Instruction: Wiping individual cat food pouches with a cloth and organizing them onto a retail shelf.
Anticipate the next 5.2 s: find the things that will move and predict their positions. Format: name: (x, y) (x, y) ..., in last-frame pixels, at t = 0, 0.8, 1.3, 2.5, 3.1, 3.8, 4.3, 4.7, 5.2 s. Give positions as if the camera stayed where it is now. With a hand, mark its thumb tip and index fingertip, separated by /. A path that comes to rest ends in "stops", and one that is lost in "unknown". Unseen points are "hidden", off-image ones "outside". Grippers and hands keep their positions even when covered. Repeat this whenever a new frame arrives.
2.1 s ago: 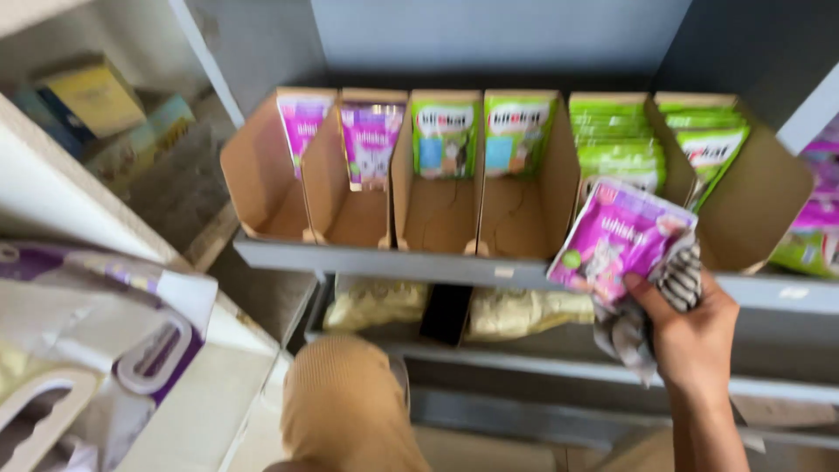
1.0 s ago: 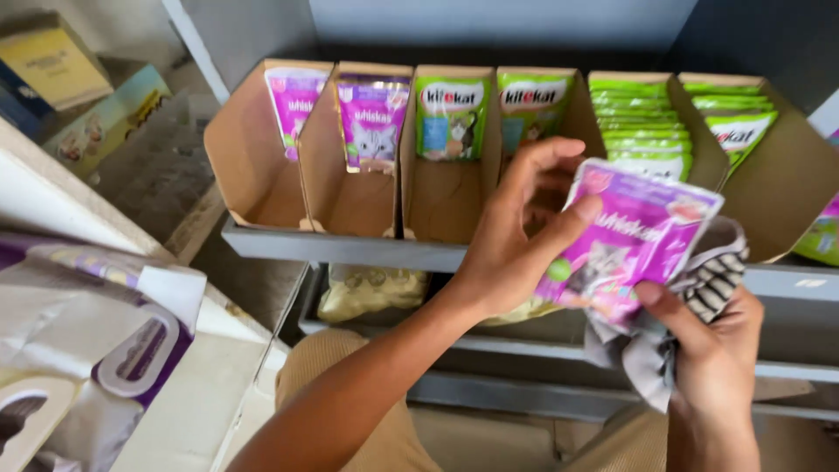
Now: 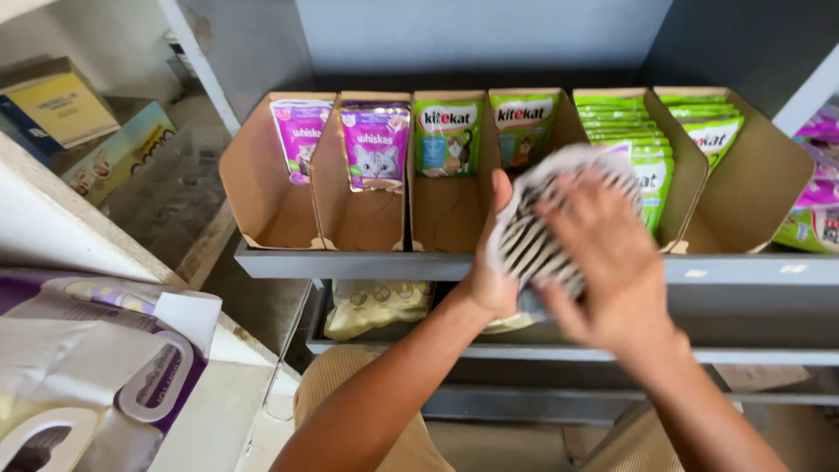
purple Whiskas Junior cat food pouch: (606, 160) (597, 178) (590, 165) (535, 216) hidden hidden (556, 174) (548, 180) (552, 199)
black-and-white striped cloth: (557, 229) (550, 249) (572, 230) (598, 205) (557, 207) (561, 217) (554, 232) (553, 242) (593, 218)
left hand: (493, 180)/(588, 183) (516, 204)/(569, 176) (503, 184)/(588, 188) (471, 186)/(565, 163) (457, 192)/(565, 174) (483, 191)/(566, 187) (498, 199)/(554, 183) (506, 198)/(542, 177) (525, 208)/(560, 191)
right hand: (538, 270)/(553, 200) (533, 287)/(559, 209) (545, 269)/(577, 195) (567, 232)/(593, 174) (533, 244)/(563, 173) (539, 265)/(556, 191) (533, 272)/(549, 202) (529, 276)/(550, 215) (554, 273)/(575, 203)

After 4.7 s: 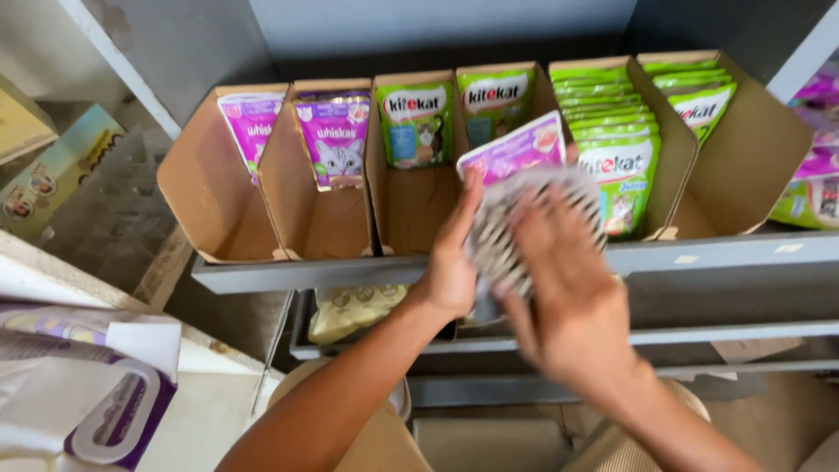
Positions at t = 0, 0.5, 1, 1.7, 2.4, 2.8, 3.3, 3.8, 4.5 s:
purple Whiskas Junior cat food pouch: (518, 168) (523, 188) (489, 192) (492, 182) (493, 186) (488, 187) (494, 184) (493, 187) (499, 192)
black-and-white striped cloth: (524, 239) (566, 209) (541, 251) (520, 276) (611, 241) (540, 255) (516, 294) (547, 261) (553, 263)
left hand: (473, 191)/(512, 164) (493, 201)/(530, 179) (456, 173)/(514, 128) (451, 167)/(514, 126) (447, 160)/(515, 121) (444, 165)/(521, 125) (448, 163)/(524, 126) (449, 174)/(515, 138) (457, 172)/(528, 135)
right hand: (502, 277)/(518, 209) (529, 271)/(545, 194) (519, 311)/(529, 240) (515, 326)/(519, 255) (607, 266)/(621, 207) (540, 316)/(533, 245) (525, 334)/(514, 265) (523, 318)/(533, 248) (541, 321)/(547, 251)

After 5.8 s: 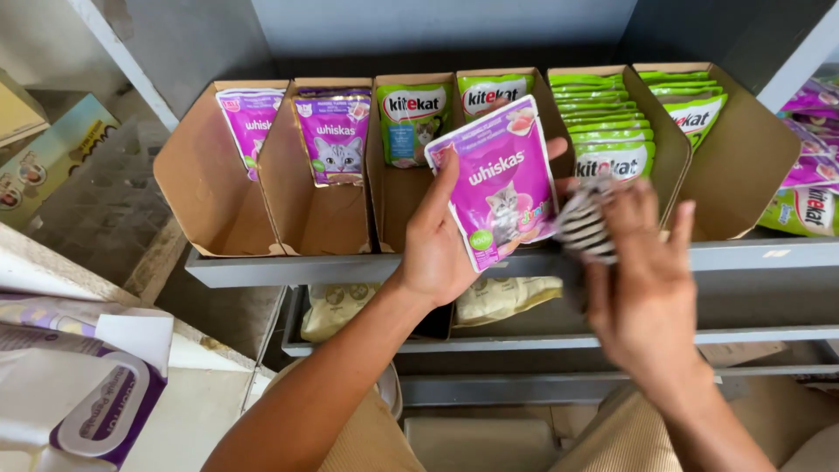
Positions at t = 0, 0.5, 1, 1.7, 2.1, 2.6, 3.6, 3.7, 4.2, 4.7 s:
purple Whiskas Junior cat food pouch: (496, 182) (508, 214) (483, 189) (475, 186) (476, 190) (479, 195) (480, 196) (477, 192) (482, 204) (510, 184)
black-and-white striped cloth: (589, 236) (582, 288) (513, 237) (489, 287) (519, 266) (521, 269) (496, 305) (510, 277) (565, 273) (490, 268)
left hand: (452, 156)/(528, 127) (450, 185)/(530, 123) (432, 169)/(518, 120) (407, 152)/(494, 98) (400, 157)/(493, 102) (411, 158)/(502, 105) (411, 157)/(500, 103) (410, 159)/(500, 105) (415, 153)/(510, 116) (470, 203)/(533, 179)
right hand: (591, 267)/(605, 203) (585, 304)/(595, 245) (484, 298)/(489, 223) (490, 340)/(482, 266) (509, 330)/(505, 255) (509, 327)/(511, 252) (500, 354)/(489, 281) (506, 340)/(499, 266) (563, 321)/(565, 245) (475, 310)/(484, 232)

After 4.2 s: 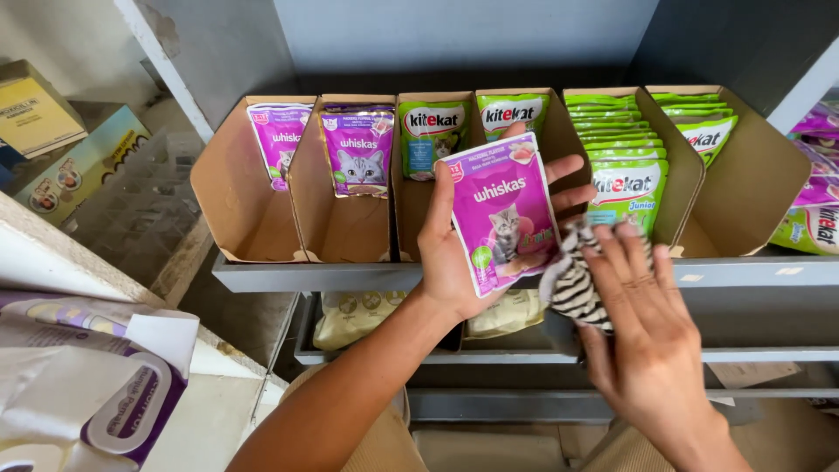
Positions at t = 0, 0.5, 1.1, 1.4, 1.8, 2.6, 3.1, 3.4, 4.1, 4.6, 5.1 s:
purple Whiskas Junior cat food pouch: (502, 212) (529, 194) (546, 169) (510, 184) (508, 185) (504, 188) (580, 237) (635, 272) (617, 179) (580, 190) (556, 244)
black-and-white striped cloth: (583, 282) (510, 274) (537, 247) (549, 238) (534, 248) (556, 230) (639, 222) (732, 225) (610, 261) (618, 243) (620, 227)
left hand: (438, 162)/(532, 128) (490, 211)/(552, 190) (511, 211)/(544, 198) (514, 215)/(558, 189) (517, 207)/(564, 183) (499, 204)/(560, 193) (576, 184)/(639, 165) (635, 190)/(704, 177) (578, 188)/(675, 153) (560, 204)/(620, 189) (538, 205)/(589, 190)
right hand: (580, 330)/(584, 254) (494, 315)/(505, 239) (521, 283)/(540, 200) (525, 282)/(542, 199) (514, 293)/(527, 212) (524, 272)/(549, 191) (601, 259)/(624, 174) (666, 268)/(711, 190) (584, 298)/(608, 219) (588, 274)/(615, 200) (570, 264)/(606, 192)

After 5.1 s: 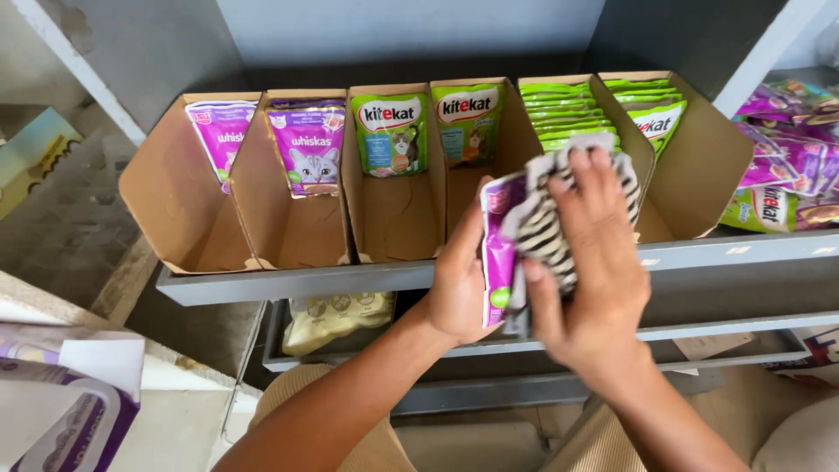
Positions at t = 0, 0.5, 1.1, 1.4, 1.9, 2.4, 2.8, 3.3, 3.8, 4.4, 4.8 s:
purple Whiskas Junior cat food pouch: (502, 243) (499, 273) (571, 223) (583, 242) (492, 207) (486, 214) (473, 180) (475, 194) (492, 202) (497, 206) (501, 194)
black-and-white striped cloth: (557, 226) (542, 223) (597, 298) (642, 289) (533, 218) (526, 204) (497, 276) (499, 294) (574, 244) (588, 270) (515, 296)
left hand: (483, 205)/(532, 187) (493, 212)/(531, 196) (545, 226)/(536, 140) (543, 224)/(565, 194) (443, 207)/(529, 183) (437, 198)/(512, 174) (427, 183)/(490, 161) (417, 176)/(493, 136) (443, 184)/(517, 159) (439, 183)/(530, 163) (438, 194)/(499, 167)
right hand: (512, 264)/(542, 191) (504, 266)/(522, 198) (561, 289)/(567, 269) (636, 276)/(641, 285) (502, 259)/(523, 184) (495, 249)/(513, 174) (486, 323)/(480, 248) (489, 339)/(487, 267) (569, 282)/(576, 209) (586, 290)/(597, 237) (515, 341)/(511, 270)

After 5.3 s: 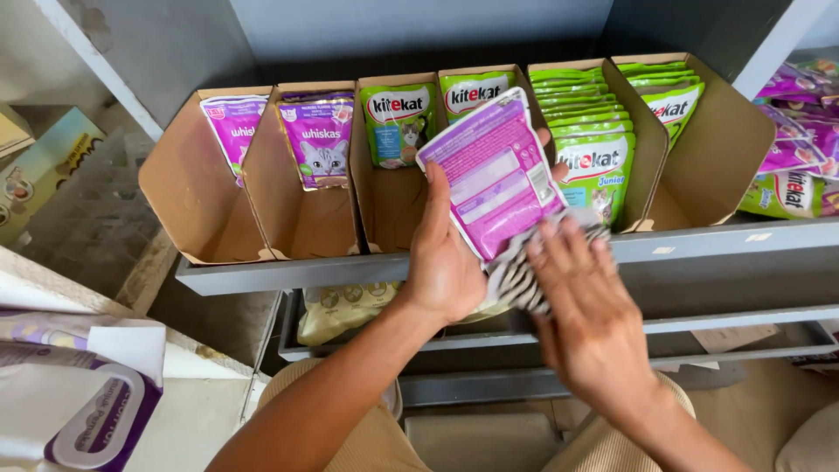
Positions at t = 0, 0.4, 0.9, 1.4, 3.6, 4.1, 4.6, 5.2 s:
purple Whiskas Junior cat food pouch: (494, 177) (488, 170) (508, 178) (467, 172) hidden (239, 85) (284, 121) (300, 120)
black-and-white striped cloth: (535, 269) (552, 240) (563, 230) (545, 263) (565, 257) (518, 267) stops
left hand: (426, 157)/(508, 117) (429, 152)/(513, 118) (452, 157)/(537, 136) (406, 152)/(491, 114) unknown
right hand: (536, 310)/(535, 239) (564, 289)/(566, 216) (571, 268)/(577, 198) (553, 303)/(548, 246) (569, 207)/(564, 195) (508, 275)/(533, 204) (496, 266)/(517, 212) (508, 283)/(521, 219)

